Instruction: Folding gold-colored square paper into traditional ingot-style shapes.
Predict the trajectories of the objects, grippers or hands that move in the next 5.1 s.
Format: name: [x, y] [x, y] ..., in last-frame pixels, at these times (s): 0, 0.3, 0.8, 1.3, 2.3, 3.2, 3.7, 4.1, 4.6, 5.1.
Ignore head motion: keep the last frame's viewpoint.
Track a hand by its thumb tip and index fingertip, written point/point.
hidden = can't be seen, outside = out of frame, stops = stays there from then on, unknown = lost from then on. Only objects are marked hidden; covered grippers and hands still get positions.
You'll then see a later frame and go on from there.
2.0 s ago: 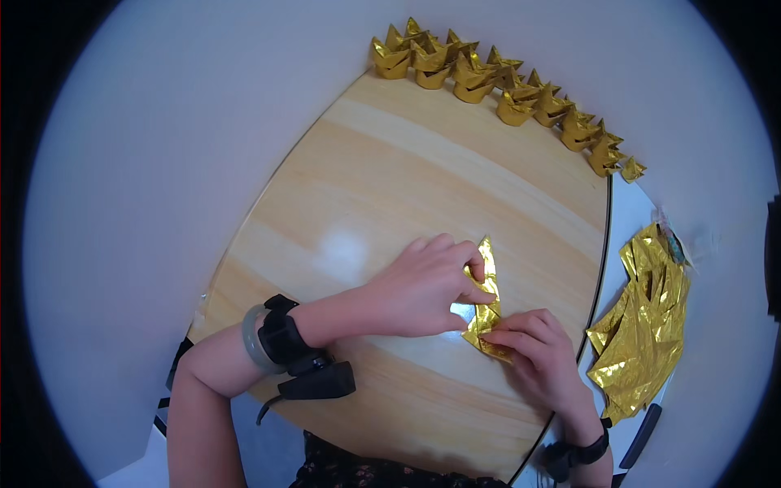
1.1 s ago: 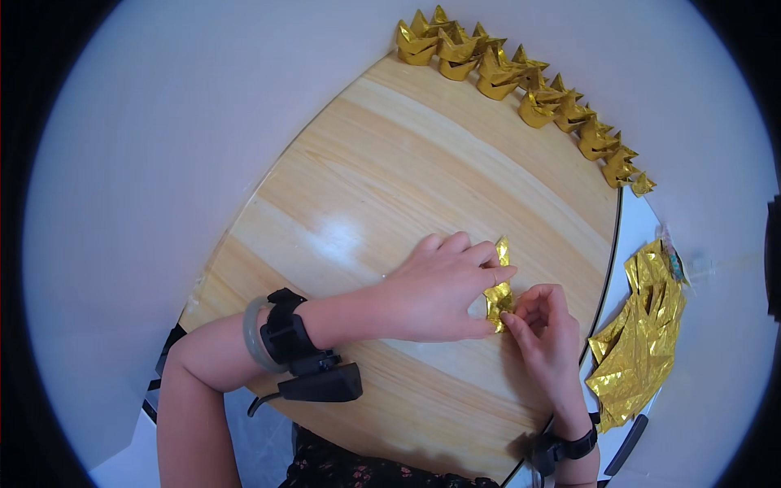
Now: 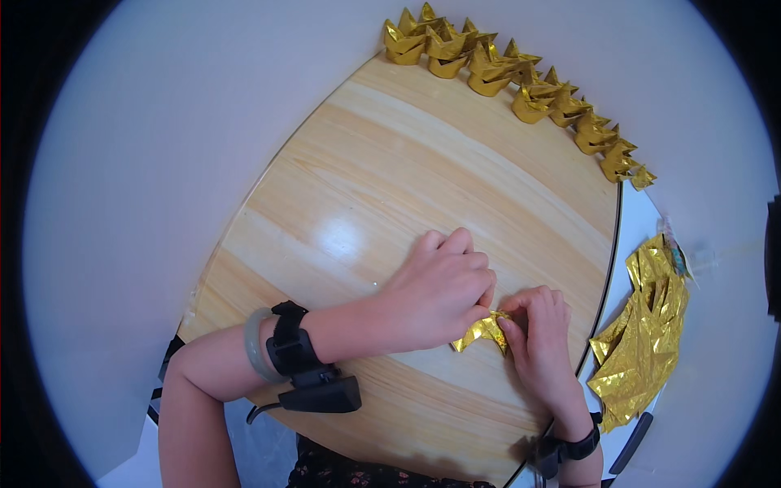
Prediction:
gold paper ingot: [483, 329] [487, 330] [492, 327] [491, 325] [477, 334] [479, 332] [473, 338] [463, 356] [467, 363] [514, 334]
left hand: [478, 315]/[473, 306] [479, 307]/[473, 303] [474, 305]/[466, 301] [478, 307]/[468, 298] [471, 330]/[478, 313] [462, 350]/[494, 307] [482, 333]/[503, 310] [487, 330]/[495, 303] [481, 335]/[480, 316] [487, 328]/[488, 313]

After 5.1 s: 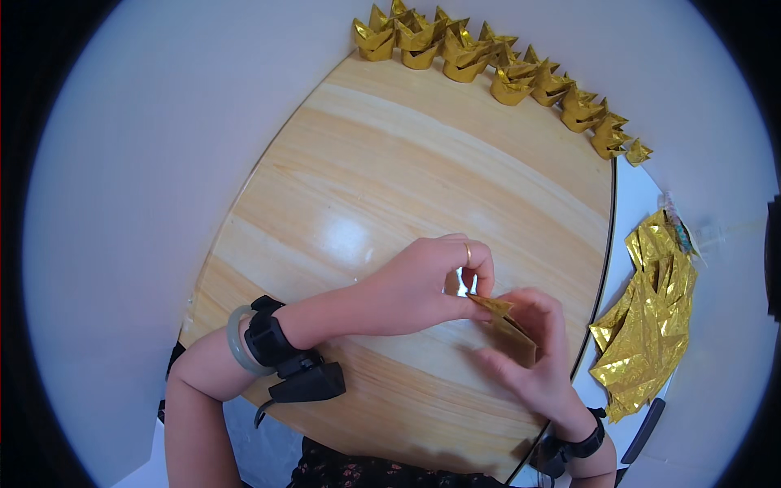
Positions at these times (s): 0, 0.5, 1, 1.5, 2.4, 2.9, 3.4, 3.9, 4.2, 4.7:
gold paper ingot: [504, 323] [475, 305] [470, 311] [473, 323] [471, 318] [472, 317] [469, 309] stops
left hand: [475, 318]/[475, 302] [451, 283]/[467, 280] [454, 306]/[471, 297] [459, 317]/[455, 304] [447, 337]/[463, 294] [466, 298]/[463, 282] [460, 291]/[456, 288] [455, 300]/[454, 290] [456, 310]/[460, 287] [451, 303]/[460, 287]
right hand: [479, 354]/[505, 302] [500, 336]/[488, 301] [499, 348]/[478, 314] [502, 352]/[487, 334] [477, 333]/[492, 314] [479, 327]/[495, 296] [473, 371]/[477, 335] [480, 337]/[485, 306] [491, 339]/[488, 312] [485, 337]/[491, 316]

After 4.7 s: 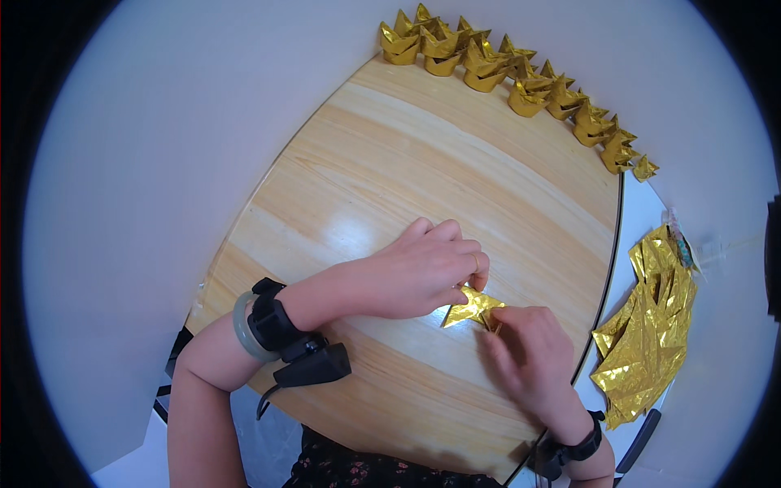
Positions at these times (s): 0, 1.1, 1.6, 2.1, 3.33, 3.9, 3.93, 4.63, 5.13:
gold paper ingot: [473, 307] [499, 285] [506, 287] [511, 285] [526, 313] [508, 330] [506, 330] [506, 332] [562, 273]
left hand: [460, 304]/[470, 288] [487, 279]/[485, 271] [482, 277]/[497, 263] [485, 267]/[487, 258] [494, 291]/[507, 259] [481, 327]/[486, 313] [480, 327]/[485, 314] [479, 338]/[488, 323] [489, 277]/[505, 229]
right hand: [491, 338]/[499, 317] [508, 283]/[500, 287] [507, 284]/[501, 292] [529, 278]/[511, 277] [527, 283]/[507, 283] [518, 347]/[528, 329] [516, 350]/[526, 332] [519, 343]/[520, 333] [576, 292]/[574, 282]

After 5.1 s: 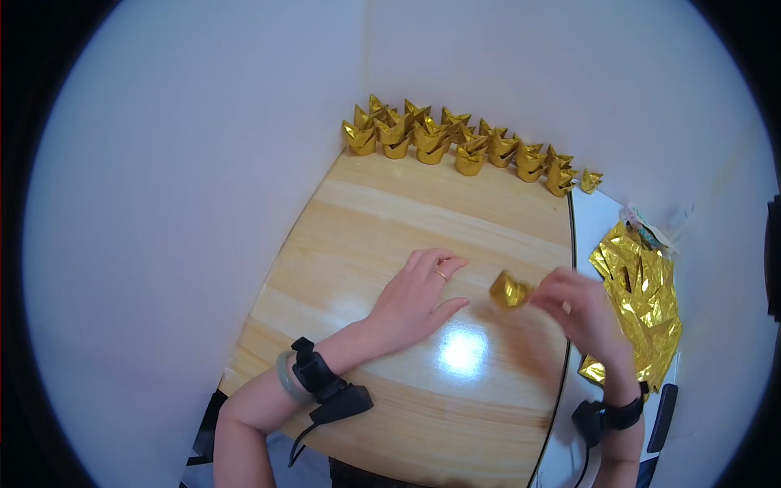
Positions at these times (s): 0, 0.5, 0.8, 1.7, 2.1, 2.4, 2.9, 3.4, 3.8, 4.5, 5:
gold paper ingot: [510, 290] [466, 132] [461, 140] [472, 148] stops
gold foil sheet with pale back: hidden hidden hidden hidden hidden [623, 349] [658, 253] [481, 361] [472, 358] [478, 343] [478, 341]
left hand: [463, 312]/[468, 272] [460, 323]/[466, 282] [463, 325]/[469, 284] [458, 323]/[466, 283] [447, 318]/[458, 279] [444, 314]/[457, 276] [443, 306]/[457, 267] [457, 344]/[475, 327] [451, 379]/[474, 311] [443, 398]/[472, 317] [447, 385]/[468, 334]
right hand: [536, 304]/[532, 297] [493, 130]/[493, 127] [483, 138]/[484, 137] [587, 186]/[588, 186] [616, 347]/[632, 313] [581, 386]/[606, 327] [667, 293]/[672, 277] [481, 305]/[484, 267] [463, 388]/[481, 316] [477, 400]/[486, 332] [487, 394]/[491, 341]

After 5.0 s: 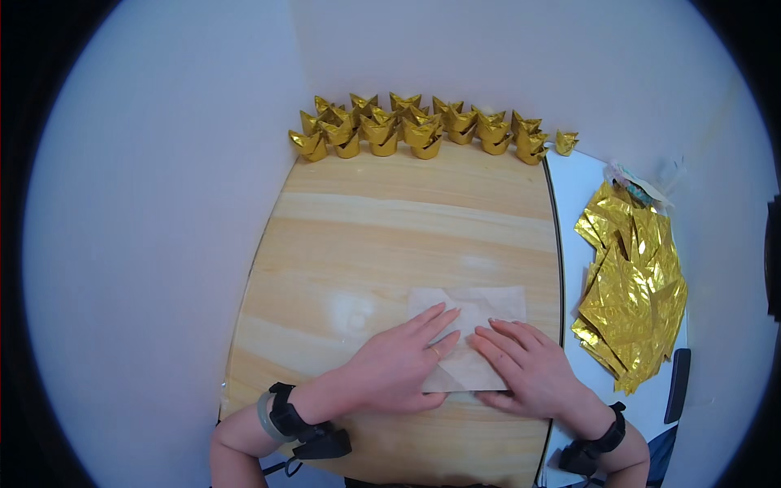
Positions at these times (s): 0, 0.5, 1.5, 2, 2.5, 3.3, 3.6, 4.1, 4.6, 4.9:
gold foil sheet with pale back: [466, 338] [472, 332] [465, 334] [462, 336] [466, 334] [466, 323] [464, 322] [473, 336] [475, 340] [477, 351]
left hand: [439, 390]/[453, 333] [429, 350]/[427, 329] [439, 372]/[464, 344] [453, 405]/[480, 357] [451, 404]/[473, 348] [429, 345]/[418, 286] [425, 339]/[419, 284] [434, 342]/[432, 286] [431, 342]/[424, 297] [428, 346]/[429, 326]
right hand: [484, 393]/[478, 337] [508, 340]/[520, 303] [506, 350]/[512, 309] [511, 351]/[520, 305] [464, 403]/[483, 323] [476, 393]/[501, 314] [484, 381]/[496, 326] [481, 327]/[484, 308] [479, 324]/[470, 305] [480, 324]/[474, 312]

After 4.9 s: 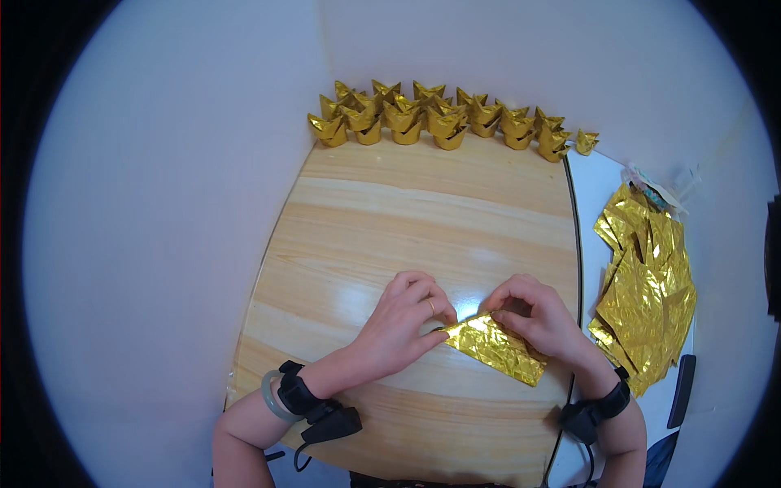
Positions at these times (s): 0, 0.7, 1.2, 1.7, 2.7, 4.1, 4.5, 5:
gold foil sheet with pale back: [493, 345] [501, 342] [480, 345] [484, 318] [485, 321] [477, 313] [472, 315] [467, 319]
left hand: [445, 338]/[447, 318] [448, 346]/[469, 335] [455, 365]/[473, 352] [430, 329]/[463, 323] [440, 331]/[459, 322] [447, 349]/[487, 338] [456, 349]/[487, 342] [449, 339]/[452, 293]
right hand: [498, 318]/[493, 306] [501, 317]/[510, 307] [479, 320]/[481, 306] [520, 308]/[530, 284] [527, 343]/[497, 335] [508, 305]/[518, 287] [489, 321]/[484, 306] [490, 317]/[507, 287]

